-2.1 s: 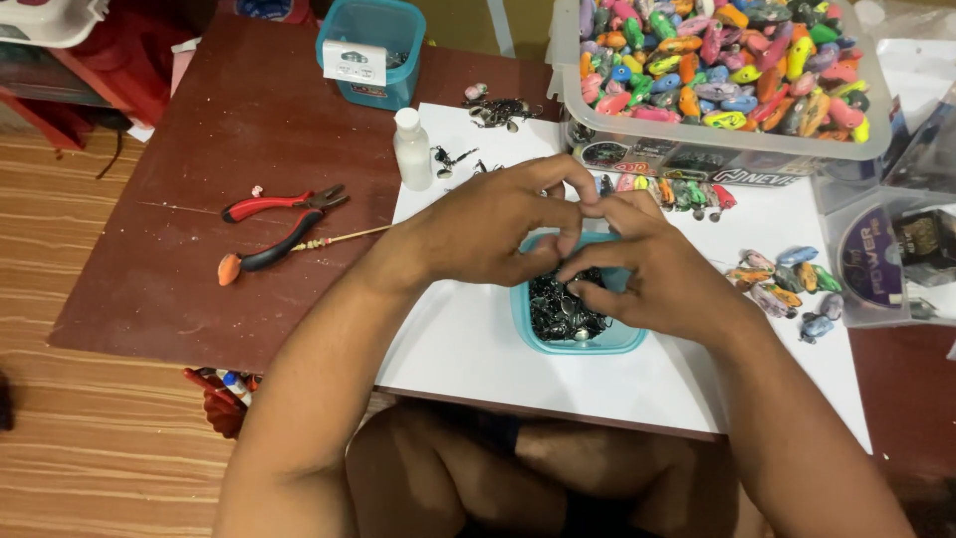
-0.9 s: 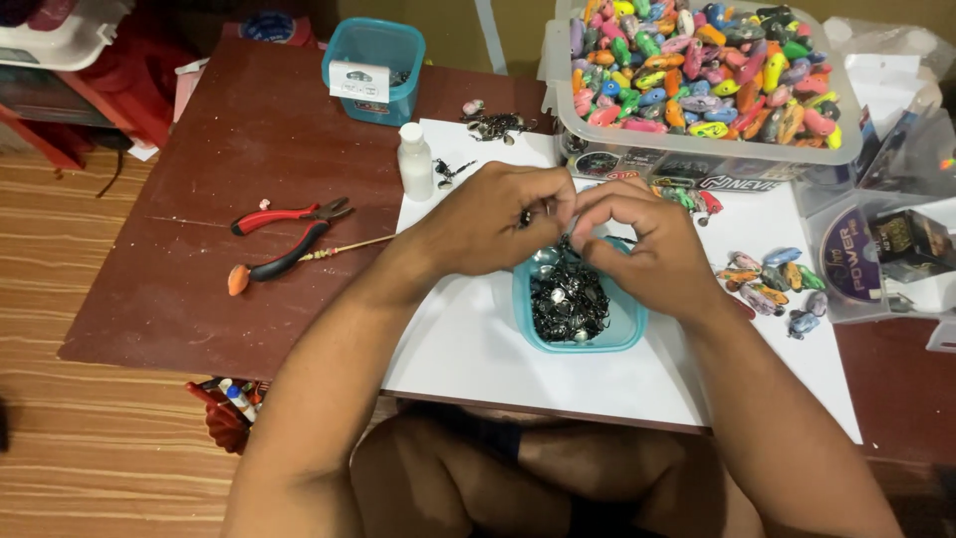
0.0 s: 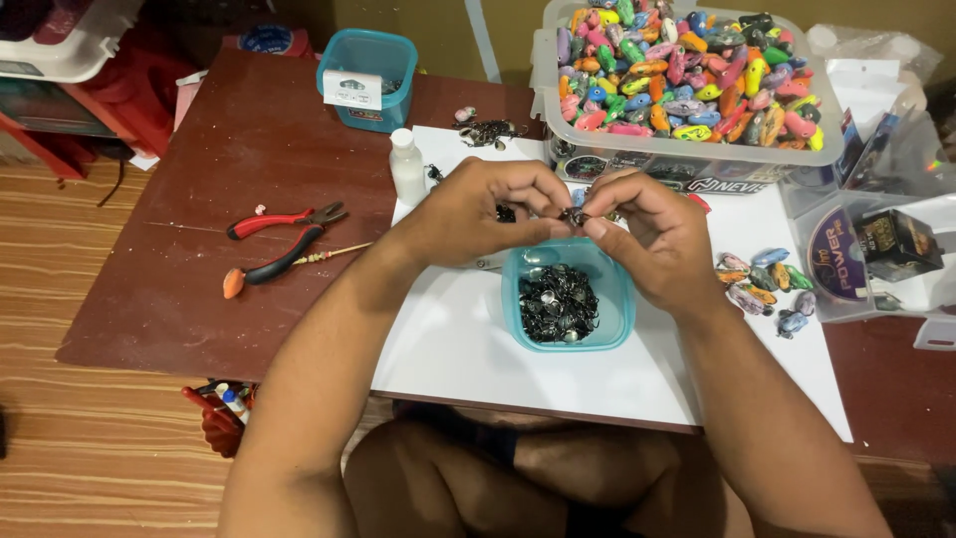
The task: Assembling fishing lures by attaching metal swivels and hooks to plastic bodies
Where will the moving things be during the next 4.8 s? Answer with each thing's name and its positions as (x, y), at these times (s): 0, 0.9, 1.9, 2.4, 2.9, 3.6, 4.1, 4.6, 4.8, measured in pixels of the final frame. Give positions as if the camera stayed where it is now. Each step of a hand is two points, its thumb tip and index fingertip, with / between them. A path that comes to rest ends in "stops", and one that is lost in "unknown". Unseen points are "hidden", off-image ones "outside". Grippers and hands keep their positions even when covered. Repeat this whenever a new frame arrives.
small tangle of black hooks and swivels: (575, 218) (577, 206) (582, 236) (581, 246) (577, 274) hidden hidden hidden hidden
left hand: (558, 235)/(569, 215) (545, 196)/(569, 178) (551, 236)/(572, 207) (550, 237)/(559, 229) (554, 279)/(562, 271) (539, 250)/(554, 244) stops
right hand: (585, 229)/(588, 213) (588, 216)/(594, 191) (594, 225)/(600, 207) (594, 229)/(591, 224) (585, 251)/(581, 251) (534, 300)/(542, 307) (546, 304)/(548, 310) (558, 303)/(562, 313) (558, 304)/(563, 310)

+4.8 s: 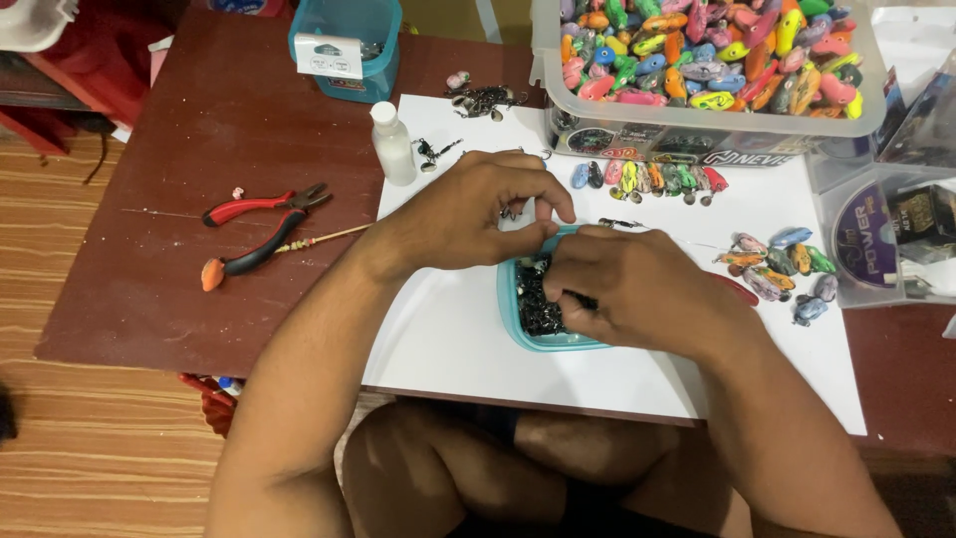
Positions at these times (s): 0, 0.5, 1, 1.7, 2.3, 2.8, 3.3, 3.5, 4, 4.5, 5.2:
large tangle of black hooks and swivels: hidden (588, 255) (605, 239) (609, 209) (609, 200) (605, 205) (581, 214) (587, 206) (568, 188) (571, 184) (560, 197)
left hand: (546, 228)/(562, 223) (572, 241)/(575, 228) (578, 266)/(594, 238) (578, 204)/(606, 195) (570, 194)/(604, 188) (570, 185)/(600, 194) (563, 169)/(603, 194) (588, 230)/(608, 200) (570, 202)/(589, 163) (563, 192)/(587, 157) (568, 205)/(592, 195)
right hand: (564, 291)/(569, 297) (603, 245)/(611, 234) (628, 204)/(637, 196) (658, 177)/(670, 164) (673, 167)/(683, 156) (674, 172)/(685, 161) (643, 191)/(661, 183) (629, 197)/(645, 189) (605, 198)/(603, 219) (607, 196)/(609, 215) (609, 186)/(615, 190)

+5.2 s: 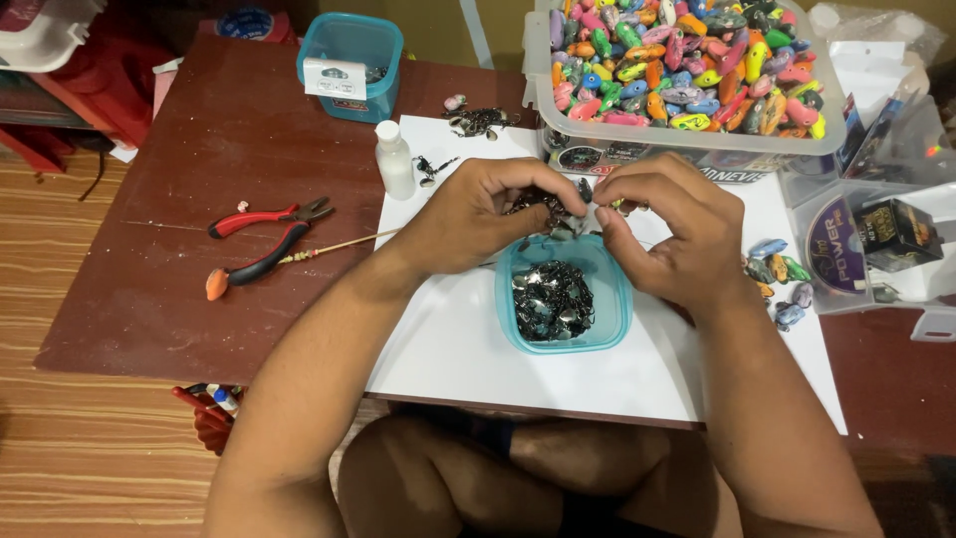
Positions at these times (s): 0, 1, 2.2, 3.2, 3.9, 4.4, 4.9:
large tangle of black hooks and swivels: (550, 209) (550, 204) (560, 232) (583, 249) (607, 239) (568, 246) (573, 237)
left hand: (558, 217)/(580, 207) (554, 207)/(585, 198) (561, 230)/(595, 231) (561, 259)/(591, 245) (584, 237)/(591, 224) (575, 208)/(587, 205) (570, 206)/(576, 204)
right hand: (595, 198)/(601, 202) (591, 303)/(582, 283) (588, 309)/(602, 294) (631, 267)/(638, 260) (625, 238)/(638, 236) (607, 237)/(622, 212) (592, 228)/(606, 217)

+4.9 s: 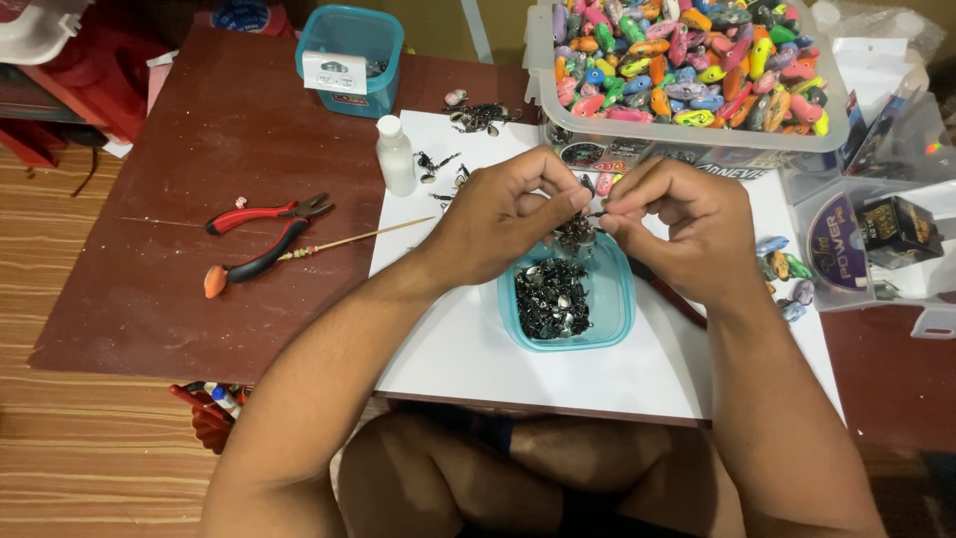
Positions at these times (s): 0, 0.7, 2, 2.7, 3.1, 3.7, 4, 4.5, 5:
teal tub of black hooks: (565, 291) (565, 291) (565, 291) (565, 291) (565, 291) (550, 287) (475, 270) (410, 273) (414, 259)
large tangle of black hooks and swivels: (575, 232) (601, 218) (588, 244) (602, 256) hidden hidden hidden hidden hidden
black hook with swivel and thin wire: (603, 231) (603, 231) (603, 231) (603, 231) (603, 231) (603, 231) (603, 231) (605, 232) (614, 208)
left hand: (573, 201)/(579, 199) (578, 215)/(594, 198) (577, 259)/(590, 245) (564, 253)/(577, 246) (567, 235)/(579, 230) (517, 238)/(537, 235) (473, 210)/(491, 212) (393, 217)/(418, 221) (403, 211)/(423, 211)
right hand: (594, 223)/(608, 212) (624, 199)/(659, 199) (616, 226)/(635, 214) (614, 234)/(613, 231) (596, 249)/(594, 236) (616, 215)/(610, 217) (632, 225)/(643, 225) (627, 242)/(626, 235) (626, 219)/(633, 208)

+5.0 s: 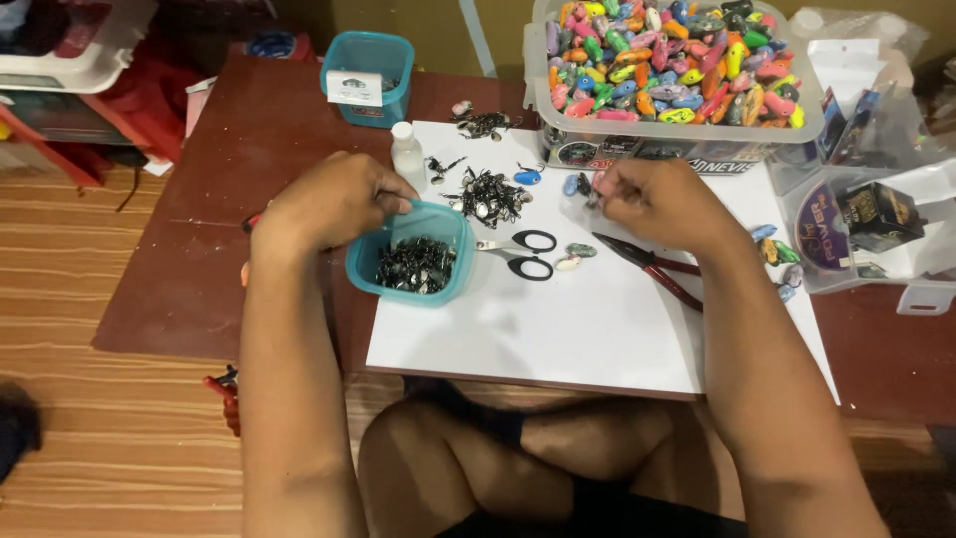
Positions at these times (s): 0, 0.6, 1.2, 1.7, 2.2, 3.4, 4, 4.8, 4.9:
teal tub of black hooks: (411, 254) (401, 224) (364, 241) stops
black hook with swivel and thin wire: (593, 200) (604, 185) (613, 184) (627, 193) (620, 186) (617, 192) (620, 193) (640, 197) (646, 193)
left hand: (399, 208)/(418, 208) (484, 224)/(489, 197) (579, 191)/(611, 163) (612, 215)/(622, 208) (603, 196)/(615, 181) (609, 200)/(615, 191) (597, 202)/(607, 212) (610, 217)/(626, 203) (599, 211)/(610, 196)
right hand: (607, 212)/(613, 202) (623, 189)/(616, 182) (618, 186)/(612, 176) (638, 176)/(630, 165) (624, 187)/(626, 177) (626, 178)/(635, 173) (643, 179)/(649, 157) (660, 191)/(656, 186) (673, 181)/(671, 175)

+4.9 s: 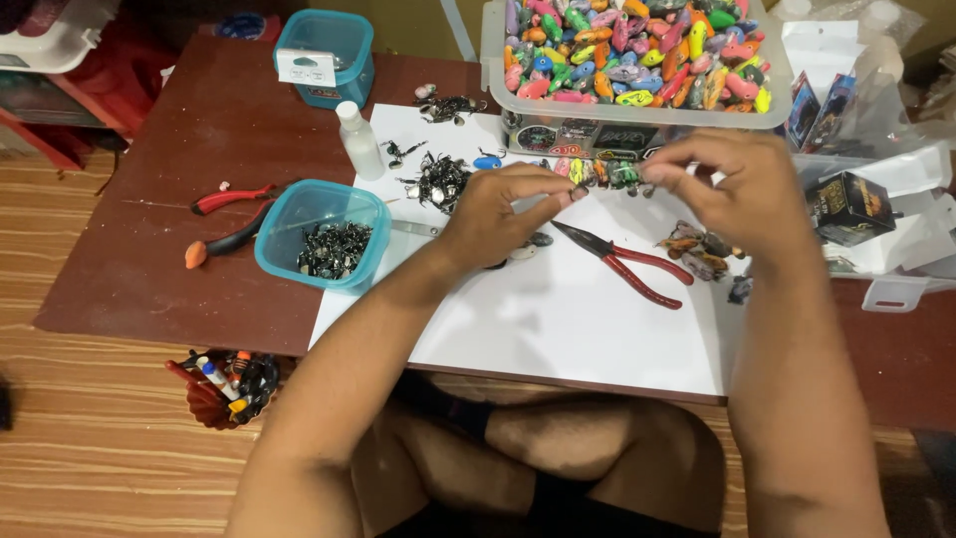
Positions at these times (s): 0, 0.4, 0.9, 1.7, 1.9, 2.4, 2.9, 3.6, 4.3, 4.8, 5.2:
blue lure body: (487, 163) hidden hidden (491, 163) (492, 163) (592, 99) (582, 118) (569, 106) (592, 135) stops
black hook with swivel and thin wire: (612, 185) (637, 190) (669, 195) hidden hidden hidden hidden hidden hidden hidden hidden
left hand: (564, 204)/(577, 188) (541, 190)/(559, 174) (495, 171)/(510, 161) (490, 176)/(496, 153) (491, 173)/(496, 160) (587, 128)/(589, 106) (564, 113)/(579, 89) (545, 99)/(570, 74) (569, 125)/(596, 105) stops
right hand: (648, 173)/(646, 166) (704, 157)/(718, 149) (683, 128)/(691, 124) (651, 137)/(648, 126) (626, 147)/(620, 137) (631, 145)/(627, 127) (626, 158)/(629, 131) (611, 165)/(612, 145) stops

